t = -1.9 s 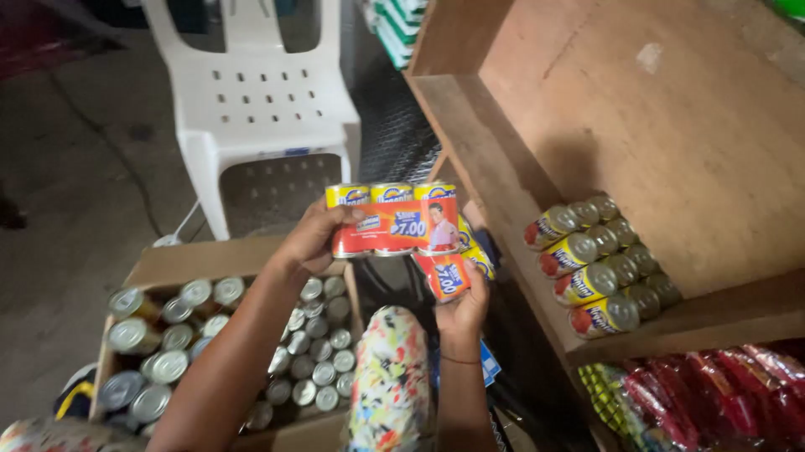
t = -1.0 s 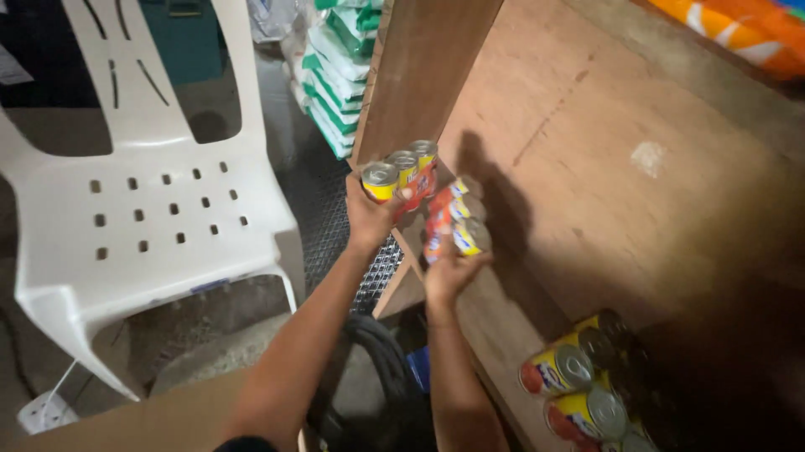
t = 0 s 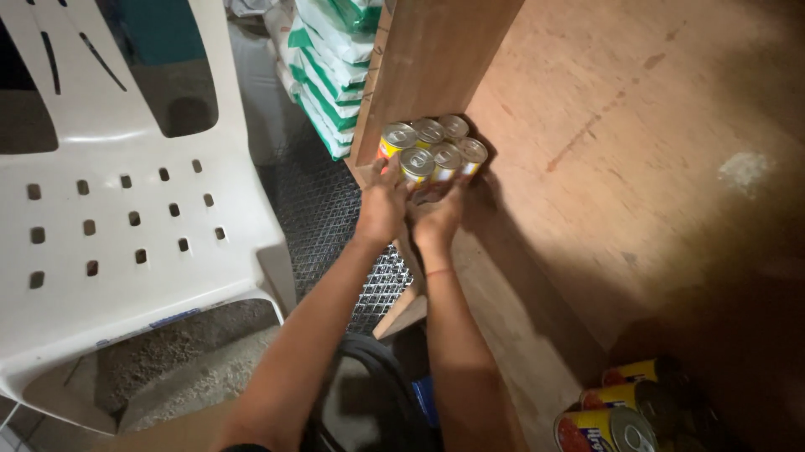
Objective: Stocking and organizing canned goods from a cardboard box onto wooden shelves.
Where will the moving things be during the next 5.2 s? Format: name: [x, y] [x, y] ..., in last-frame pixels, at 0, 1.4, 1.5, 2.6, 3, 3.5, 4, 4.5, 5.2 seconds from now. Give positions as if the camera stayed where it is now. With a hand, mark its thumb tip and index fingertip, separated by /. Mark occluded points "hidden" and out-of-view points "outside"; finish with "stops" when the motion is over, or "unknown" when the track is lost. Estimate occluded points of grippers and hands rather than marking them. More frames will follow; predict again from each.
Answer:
red-wrapped three-pack of cans: [443, 163] [449, 196] [439, 187] [437, 178] [421, 171] stops
left hand: [411, 184]/[396, 154] [417, 215]/[404, 183] [423, 209]/[404, 181] [409, 218]/[387, 189] [351, 276]/[342, 250] outside outside outside outside
right hand: [402, 189]/[447, 159] [473, 210]/[491, 197] [467, 201]/[481, 193] [420, 212]/[455, 185] [411, 242]/[435, 216] outside/[249, 427] outside outside outside

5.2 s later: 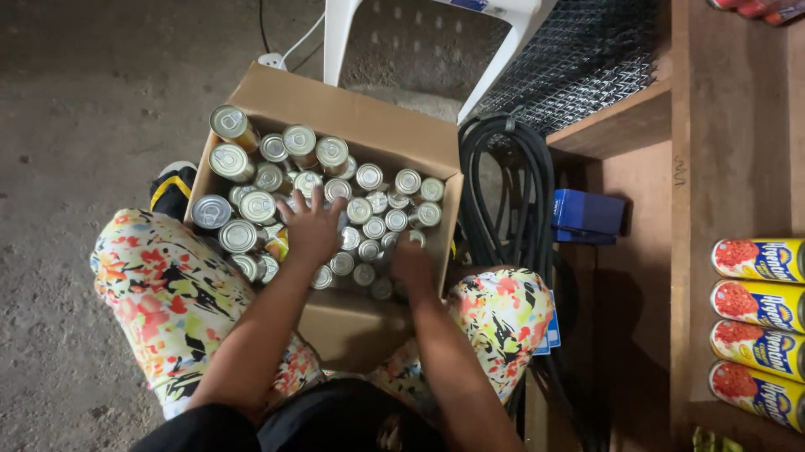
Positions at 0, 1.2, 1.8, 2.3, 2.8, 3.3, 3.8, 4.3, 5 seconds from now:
small yellow can: [278, 244] [278, 244] [278, 244] [278, 244] [293, 274] [306, 271] [357, 250] [390, 273] hidden
yellow Argentina corned beef can: [301, 143] [301, 143] [301, 143] [301, 143] [301, 143] [301, 143] [301, 143] [293, 144] [337, 219]
yellow Argentina corned beef can: [332, 156] [332, 156] [332, 156] [332, 156] [332, 156] [332, 156] [332, 156] [329, 156] [364, 221]
left hand: [334, 231]/[339, 200] [362, 258]/[368, 244] [372, 282]/[390, 266] [361, 293]/[378, 277] [298, 238]/[293, 234] [315, 241]/[300, 235] [328, 227]/[325, 226] [347, 179]/[313, 126] [364, 226]/[343, 204]
right hand: [394, 248]/[404, 240] [408, 253]/[414, 250] [393, 276]/[404, 267] [388, 270]/[395, 269] [368, 256]/[383, 245] [357, 248]/[360, 244] [370, 261]/[381, 236] [398, 259]/[405, 247] [332, 246]/[363, 197]

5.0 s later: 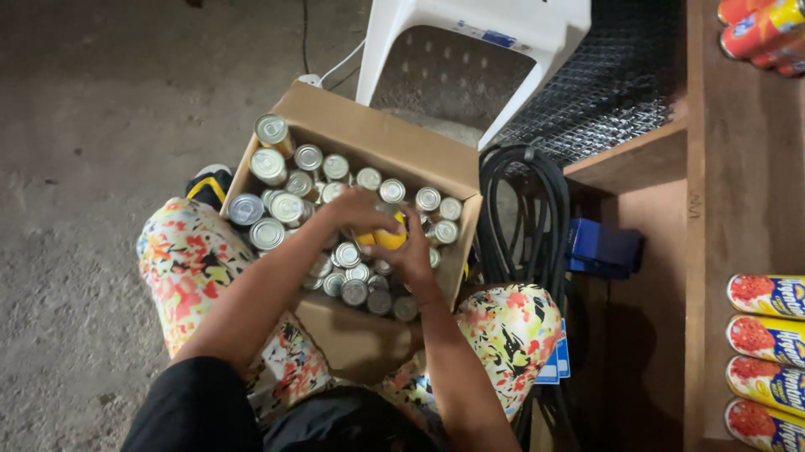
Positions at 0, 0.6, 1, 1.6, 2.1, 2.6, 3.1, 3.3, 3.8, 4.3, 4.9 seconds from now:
yellow Argentina corned beef can: [369, 226] [373, 228] [368, 225] [373, 229] [373, 230] [372, 231] [372, 230] [373, 230] [373, 228] [430, 206] [623, 266]
yellow Argentina corned beef can: [394, 231] [407, 242] [402, 240] [404, 238] [404, 238] [403, 240] [404, 239] [405, 239] [406, 237] [464, 224] [654, 310]
left hand: [395, 234]/[376, 213] [365, 222]/[383, 199] [363, 186]/[382, 208] [360, 190]/[368, 208] [372, 198]/[383, 214] [374, 200]/[382, 214] [363, 190]/[381, 206] [376, 202]/[383, 211] [380, 211]/[386, 210] [441, 189]/[446, 183] [690, 278]/[686, 249]
right hand: [366, 248]/[398, 206] [424, 222]/[406, 221] [426, 223]/[400, 222] [427, 222]/[403, 217] [429, 223]/[401, 220] [428, 223]/[400, 219] [428, 224]/[402, 220] [428, 224]/[404, 220] [431, 223]/[405, 218] [495, 217]/[470, 204] [719, 334]/[701, 296]

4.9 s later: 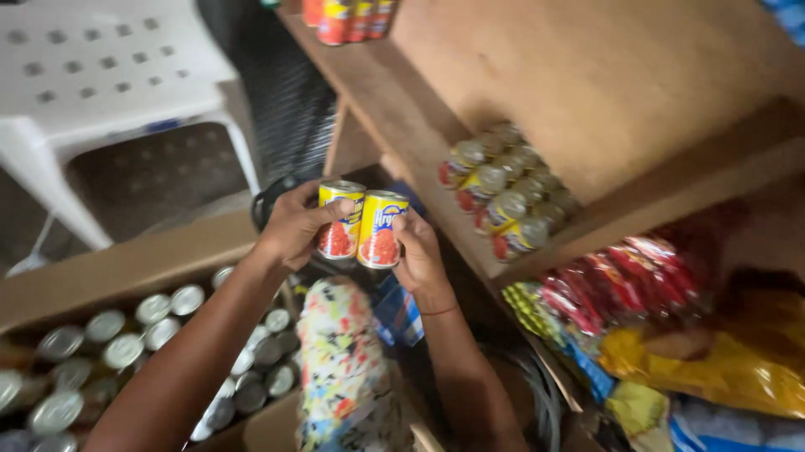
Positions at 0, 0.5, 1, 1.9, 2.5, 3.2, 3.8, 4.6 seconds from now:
yellow Argentina corned beef can: [340, 220] [462, 169] [497, 136] [558, 154] [561, 182] hidden hidden hidden
yellow Argentina corned beef can: [382, 230] [487, 206] [549, 188] [583, 203] [584, 210] hidden hidden hidden
left hand: [348, 203]/[348, 182] [477, 168]/[470, 133] [499, 150]/[505, 108] [564, 165]/[559, 116] [573, 210]/[587, 181] [388, 186]/[379, 122] [111, 353]/[84, 340] [259, 414]/[251, 402]
right hand: [399, 217]/[382, 201] [493, 205]/[498, 161] [549, 189]/[557, 159] [576, 130]/[578, 129] [589, 93]/[570, 76] [433, 139]/[440, 106] [292, 297]/[289, 275] [283, 311]/[275, 300]

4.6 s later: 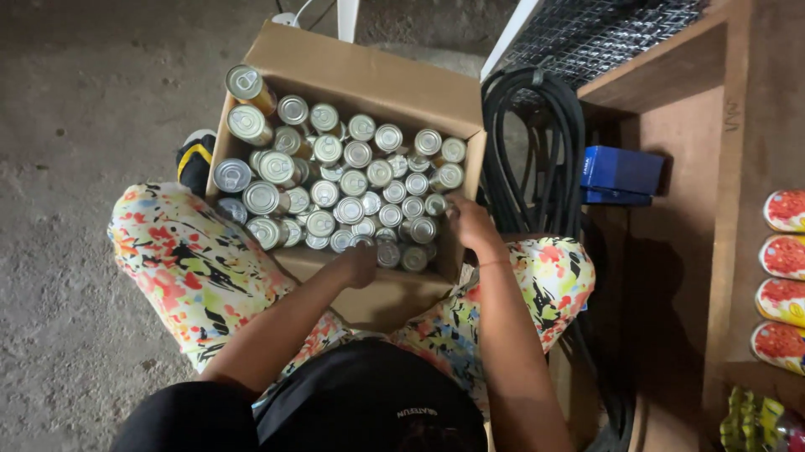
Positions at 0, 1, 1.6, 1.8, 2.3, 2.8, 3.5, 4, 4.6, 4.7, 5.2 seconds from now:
yellow Argentina corned beef can: [379, 173] [378, 178] [398, 187] [401, 183] [414, 188] [442, 189] [434, 192] [453, 187] [487, 183] [488, 185] [450, 178]
yellow and orange labelled can: [348, 211] hidden hidden hidden hidden [347, 215] [372, 200] [356, 203] [354, 236] [354, 238] hidden
left hand: [370, 269]/[369, 254] [385, 187]/[382, 174] [374, 172]/[382, 182] [372, 175]/[389, 163] [398, 168]/[414, 142] [371, 209]/[352, 187] [355, 179]/[377, 157] [363, 177]/[372, 192] [358, 241]/[358, 237] [359, 241]/[358, 240] [329, 188]/[321, 182]
right hand: [449, 210]/[447, 194] [438, 217]/[440, 198] [435, 205]/[437, 191] [442, 190]/[424, 188] [431, 198]/[425, 186] [424, 204]/[450, 173] [433, 200]/[447, 172] [448, 190]/[472, 170] [475, 187]/[510, 174] [477, 188]/[512, 177] [439, 186]/[472, 166]

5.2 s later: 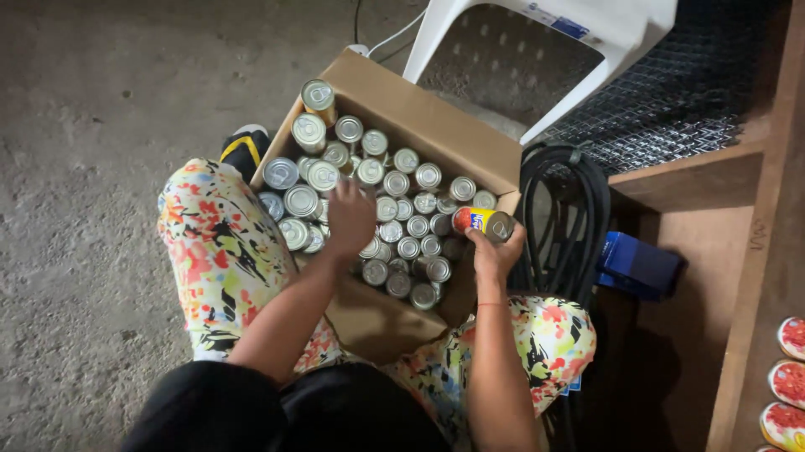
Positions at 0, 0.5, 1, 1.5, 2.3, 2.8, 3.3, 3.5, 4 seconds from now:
yellow Argentina corned beef can: [483, 223] [479, 225] [462, 225] [457, 237] [434, 242] [449, 231] [483, 239] [503, 251] [579, 296]
large yellow can: [324, 178] [365, 175] [391, 195] [390, 220] hidden hidden hidden hidden hidden
yellow Argentina corned beef can: [309, 132] [309, 132] [309, 132] [309, 132] [313, 133] [390, 194] [455, 215] [479, 225] [563, 260]
left hand: [367, 201]/[361, 193] [359, 162]/[347, 139] [370, 153]/[409, 176] [399, 211]/[399, 206] [321, 136]/[320, 112] [411, 161]/[395, 167] [463, 199]/[469, 216] [491, 208]/[496, 214] [580, 270]/[579, 241]
right hand: [470, 228]/[504, 218] [473, 227]/[502, 218] [465, 224]/[483, 211] [453, 243]/[467, 234] [449, 221]/[450, 215] [480, 214]/[450, 210] [515, 231]/[489, 216] [536, 246]/[517, 229] [601, 294]/[602, 273]

